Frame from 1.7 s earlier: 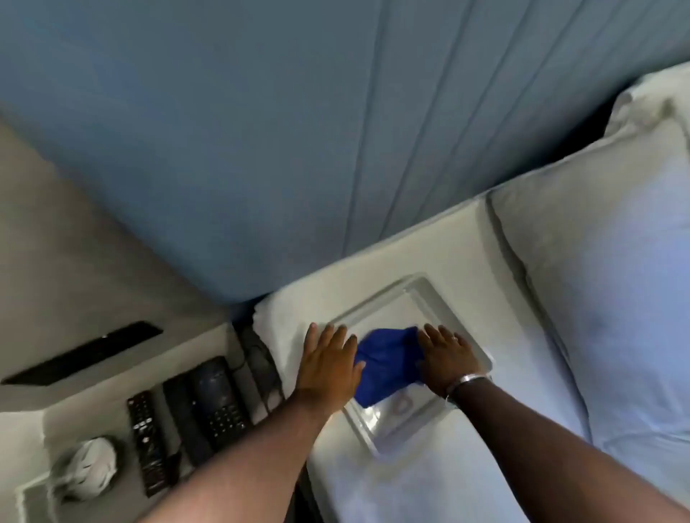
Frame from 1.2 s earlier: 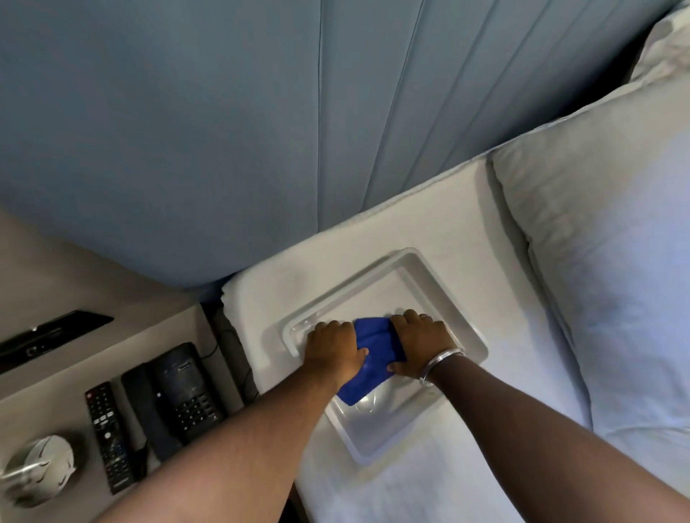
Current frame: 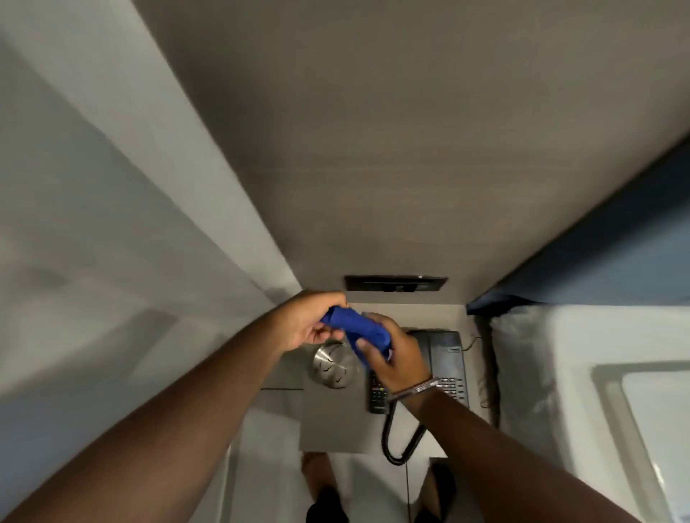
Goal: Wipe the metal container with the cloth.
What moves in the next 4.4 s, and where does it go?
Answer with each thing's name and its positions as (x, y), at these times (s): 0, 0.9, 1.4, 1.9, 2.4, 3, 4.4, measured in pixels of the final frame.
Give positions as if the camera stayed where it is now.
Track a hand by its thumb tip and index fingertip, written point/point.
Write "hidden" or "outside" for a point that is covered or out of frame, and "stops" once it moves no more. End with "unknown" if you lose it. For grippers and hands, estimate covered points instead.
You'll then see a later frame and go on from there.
blue cloth: (361, 329) (325, 358) (118, 404) outside hidden (420, 419) hidden
round metal container: (334, 364) (314, 376) (136, 357) (81, 306) (71, 300) (240, 299) (50, 174)
left hand: (339, 301)/(343, 310) (308, 362)/(307, 352) (64, 303)/(178, 249) outside/(112, 188) unknown
right hand: (359, 342)/(364, 320) (336, 354)/(324, 341) (140, 304)/outside (70, 425)/(20, 381) (244, 429)/(209, 479) (363, 296)/(355, 290) unknown

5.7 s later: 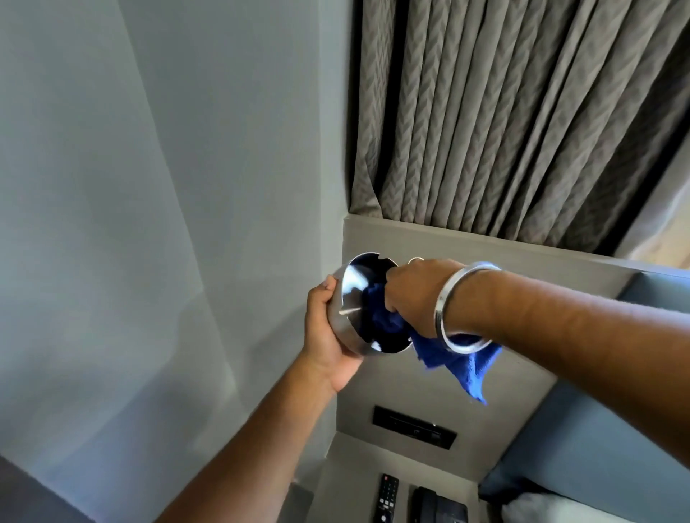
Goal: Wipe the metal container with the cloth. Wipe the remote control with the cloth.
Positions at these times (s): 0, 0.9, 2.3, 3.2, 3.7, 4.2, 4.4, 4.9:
blue cloth: (437, 345) (428, 297) (405, 418) (433, 511) outside outside (445, 467) (292, 251)
round metal container: (370, 304) (308, 264) (345, 423) (339, 499) stops
black remote control: (386, 499) (386, 499) (386, 499) (386, 499) (386, 499) (392, 478) (349, 415) (260, 313)
left hand: (337, 277)/(375, 270) (267, 240)/(321, 219) (337, 409)/(352, 416) (328, 478)/(327, 485) (378, 471)/(362, 470) (389, 439)/(391, 441) (355, 361)/(373, 376) (232, 230)/(276, 243)
right hand: (398, 318)/(402, 318) (416, 259)/(403, 257) (436, 383)/(409, 390) (449, 481)/(431, 489) (454, 501)/(440, 511) (472, 496)/(460, 504) (460, 447)/(450, 447) (255, 277)/(235, 265)

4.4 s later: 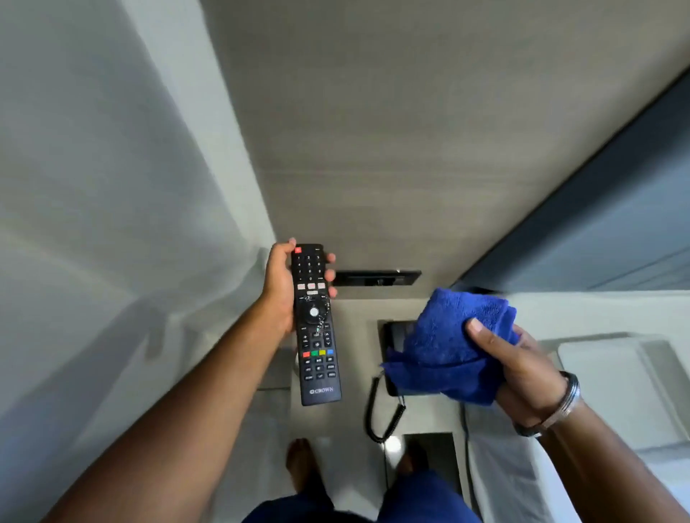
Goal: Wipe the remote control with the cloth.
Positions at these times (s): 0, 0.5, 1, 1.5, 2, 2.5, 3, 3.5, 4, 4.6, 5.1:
blue cloth: (451, 347) outside (65, 303) outside outside hidden outside outside outside outside outside
black remote control: (315, 324) outside outside hidden hidden hidden outside outside outside hidden outside
left hand: (299, 243)/(331, 258) outside outside unknown
right hand: (471, 325)/(450, 319) outside outside unknown

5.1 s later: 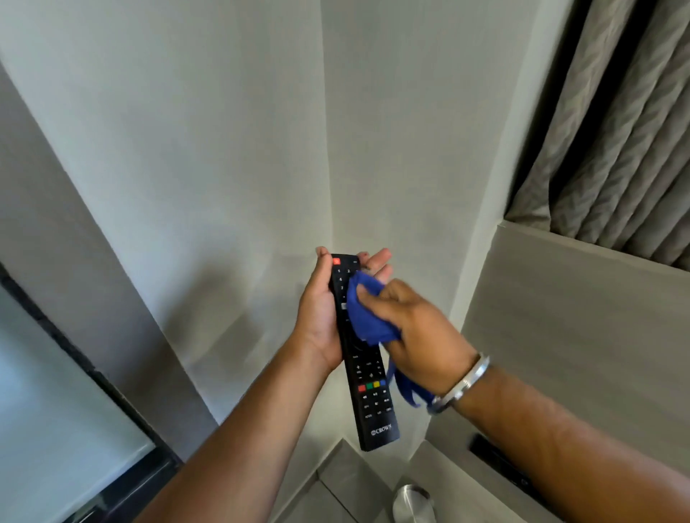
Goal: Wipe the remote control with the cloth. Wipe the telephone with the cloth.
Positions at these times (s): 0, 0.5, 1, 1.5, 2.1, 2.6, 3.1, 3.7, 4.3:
blue cloth: (372, 318) (482, 456) outside outside outside outside outside outside outside
black remote control: (362, 352) (402, 398) (459, 485) outside outside stops
left hand: (329, 249)/(378, 263) (391, 318)/(426, 340) (484, 461)/(480, 464) outside/(481, 517) outside outside outside stops
right hand: (374, 331)/(352, 298) (476, 423)/(469, 421) outside outside outside outside outside outside outside

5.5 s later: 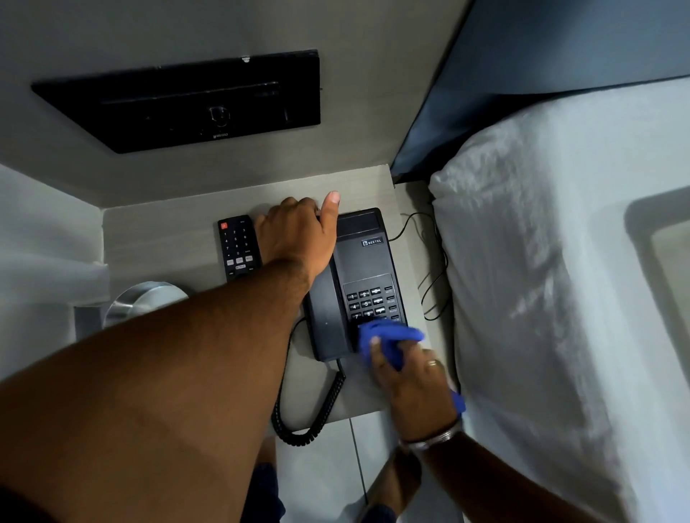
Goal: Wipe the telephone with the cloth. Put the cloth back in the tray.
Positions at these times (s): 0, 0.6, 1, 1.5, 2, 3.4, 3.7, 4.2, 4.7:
blue cloth: (388, 341) (375, 327) (383, 257) (339, 285) (390, 349) (461, 459) hidden hidden outside
left hand: (332, 193)/(316, 228) (332, 196)/(316, 229) (330, 192)/(317, 226) (318, 197)/(310, 218) (327, 191)/(309, 204) (315, 245)/(335, 261) unknown
right hand: (400, 374)/(383, 336) (387, 359)/(367, 320) (385, 302)/(376, 256) (359, 337)/(334, 291) (410, 420)/(385, 361) (426, 366)/(399, 333) unknown

